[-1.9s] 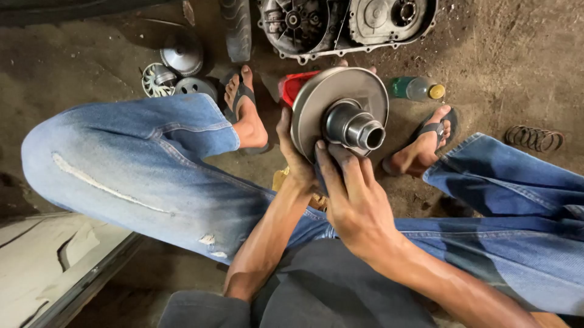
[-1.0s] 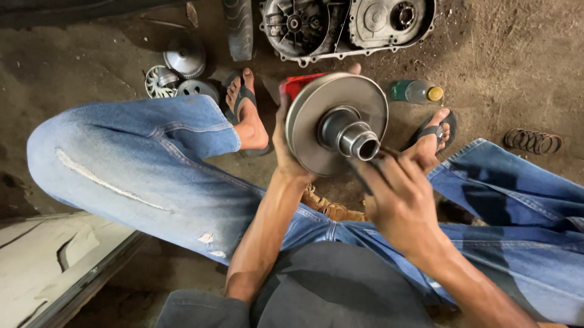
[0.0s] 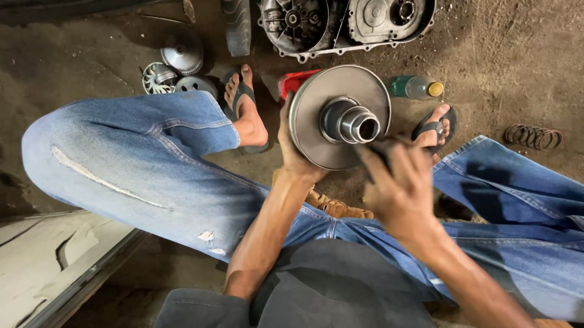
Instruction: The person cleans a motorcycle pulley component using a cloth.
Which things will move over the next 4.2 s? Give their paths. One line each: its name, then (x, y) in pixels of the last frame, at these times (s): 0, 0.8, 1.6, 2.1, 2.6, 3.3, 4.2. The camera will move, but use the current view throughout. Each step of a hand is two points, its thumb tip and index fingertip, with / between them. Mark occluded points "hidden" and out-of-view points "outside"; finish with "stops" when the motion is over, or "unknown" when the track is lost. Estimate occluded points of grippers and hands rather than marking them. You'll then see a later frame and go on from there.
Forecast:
round metal pulley with hub: (339, 118) (331, 114) (329, 112) (328, 112) (330, 111) (325, 113) (330, 110)
dark navy cloth: (376, 157) (349, 162) (356, 166) (342, 175) (316, 166) (336, 168) (360, 162)
left hand: (286, 100)/(330, 88) (272, 103)/(320, 80) (271, 106)/(316, 85) (269, 105)/(312, 80) (271, 107)/(315, 88) (268, 108)/(306, 87) (272, 93)/(317, 78)
right hand: (378, 176)/(361, 144) (359, 184)/(341, 143) (346, 174)/(343, 144) (357, 191)/(335, 162) (320, 174)/(310, 143) (332, 182)/(329, 148) (357, 173)/(345, 143)

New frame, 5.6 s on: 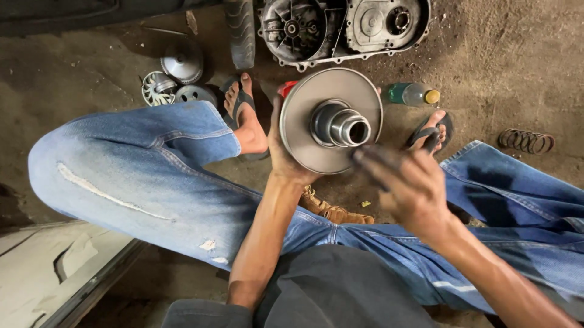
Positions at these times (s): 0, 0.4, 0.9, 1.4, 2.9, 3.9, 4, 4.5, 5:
round metal pulley with hub: (331, 120) (329, 126) (332, 123) (331, 128) (333, 127) (338, 132) (335, 131) (338, 129) (335, 126)
dark navy cloth: (372, 164) (353, 167) (383, 161) (366, 182) (372, 158) (385, 158) (374, 167) (385, 162) (383, 154)
left hand: (274, 101)/(320, 88) (275, 102)/(322, 89) (272, 98)/(326, 89) (277, 104)/(326, 93) (282, 100)/(328, 90) (290, 101)/(330, 94) (287, 103)/(328, 94) (289, 102)/(332, 95) (284, 100)/(332, 93)
right hand: (381, 178)/(362, 155) (369, 183)/(352, 165) (386, 162)/(375, 146) (391, 178)/(363, 160) (390, 169)/(366, 154) (389, 164)/(381, 155) (383, 180)/(360, 165) (377, 174)/(366, 158) (389, 165)/(374, 143)

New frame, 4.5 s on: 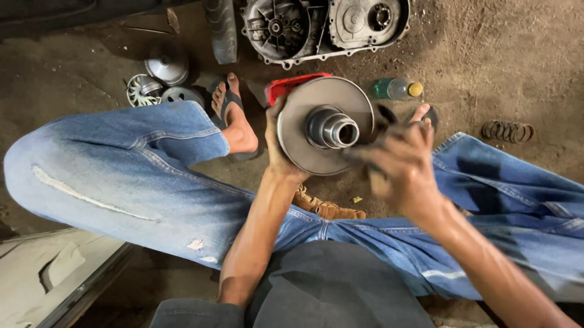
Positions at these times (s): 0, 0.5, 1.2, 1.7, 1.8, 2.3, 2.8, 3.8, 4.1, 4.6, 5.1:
round metal pulley with hub: (326, 126) (322, 123) (321, 120) (322, 117) (320, 117) (319, 117) (317, 114) (323, 116) (318, 116) (319, 124) (318, 124)
dark navy cloth: (372, 157) (370, 148) (360, 158) (344, 157) (359, 157) (318, 162) (313, 166) (297, 156) (358, 144) (356, 154) (358, 171)
left hand: (275, 101)/(318, 92) (270, 98)/(318, 90) (264, 108)/(313, 92) (267, 109)/(310, 91) (263, 108)/(308, 90) (265, 111)/(305, 91) (263, 112)/(304, 97) (268, 112)/(308, 101) (262, 108)/(308, 91) stops
right hand: (365, 169)/(354, 153) (376, 159)/(360, 138) (359, 177)/(346, 145) (351, 183)/(334, 147) (368, 173)/(351, 140) (331, 177)/(308, 150) (323, 187)/(302, 147) (309, 181)/(290, 150) (361, 156)/(356, 134) (359, 160)/(353, 143) (348, 172)/(346, 147)

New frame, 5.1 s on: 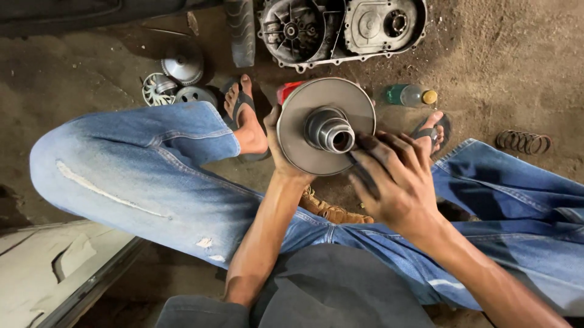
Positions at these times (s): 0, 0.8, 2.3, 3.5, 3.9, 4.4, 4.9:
round metal pulley with hub: (326, 126) (327, 123) (317, 117) (342, 127) (342, 128) (342, 130) (344, 133)
dark navy cloth: (365, 173) (354, 168) (406, 153) (366, 154) (366, 155) (367, 156) (378, 161)
left hand: (271, 108)/(319, 96) (274, 108)/(320, 96) (262, 112)/(298, 89) (300, 121)/(345, 106) (298, 118)/(348, 107) (296, 122)/(340, 107) (301, 123)/(349, 112)
right hand: (355, 173)/(354, 149) (352, 174)/(348, 143) (440, 126)/(441, 136) (354, 152)/(366, 122) (360, 149)/(374, 115) (360, 155)/(376, 127) (379, 156)/(382, 122)

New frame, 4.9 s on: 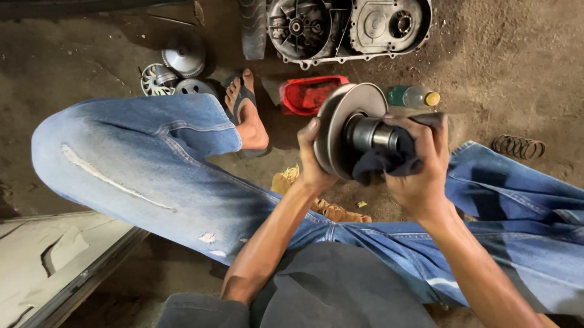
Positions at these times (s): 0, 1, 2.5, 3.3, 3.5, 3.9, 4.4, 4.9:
round metal pulley with hub: (351, 131) (348, 131) (359, 130) (352, 135) (358, 136) (345, 130) (333, 125) (343, 131)
dark navy cloth: (387, 160) (378, 163) (395, 155) (386, 158) (398, 149) (417, 142) (391, 152) (404, 152)
left hand: (309, 119)/(356, 111) (306, 116)/(357, 107) (346, 139)/(354, 88) (325, 117)/(353, 115) (337, 129)/(352, 101) (309, 126)/(342, 112) (292, 116)/(326, 101) (303, 117)/(341, 108)
right hand: (387, 155)/(394, 122) (379, 157)/(374, 149) (386, 137)/(392, 137) (368, 161)/(387, 130) (384, 143)/(397, 131) (429, 117)/(427, 120) (384, 153)/(395, 134) (393, 168)/(391, 155)

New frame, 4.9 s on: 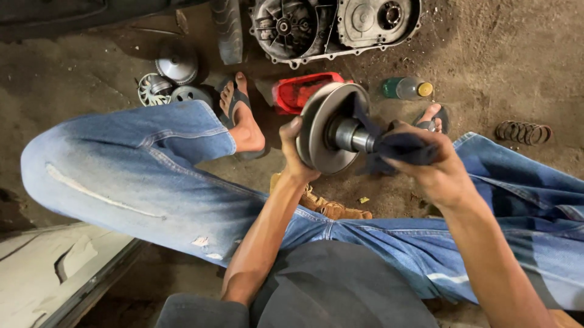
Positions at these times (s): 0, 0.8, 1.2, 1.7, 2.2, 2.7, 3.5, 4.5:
round metal pulley with hub: (335, 129) (322, 121) (324, 122) (331, 125) (330, 131) (332, 126) (326, 123) (332, 125)
dark navy cloth: (396, 148) (402, 145) (380, 149) (382, 158) (386, 161) (386, 161) (396, 144) (393, 142)
left hand: (293, 118)/(332, 106) (274, 112)/(314, 93) (279, 115)/(319, 97) (295, 122)/(328, 108) (295, 118)/(332, 111) (299, 119)/(332, 107) (280, 100)/(323, 88) (297, 110)/(334, 103)
right hand: (386, 164)/(383, 151) (395, 144)/(409, 128) (369, 155)/(379, 127) (386, 172)/(379, 135) (378, 186)/(376, 155) (380, 167)/(393, 152) (389, 153)/(401, 125) (375, 154)/(372, 142)

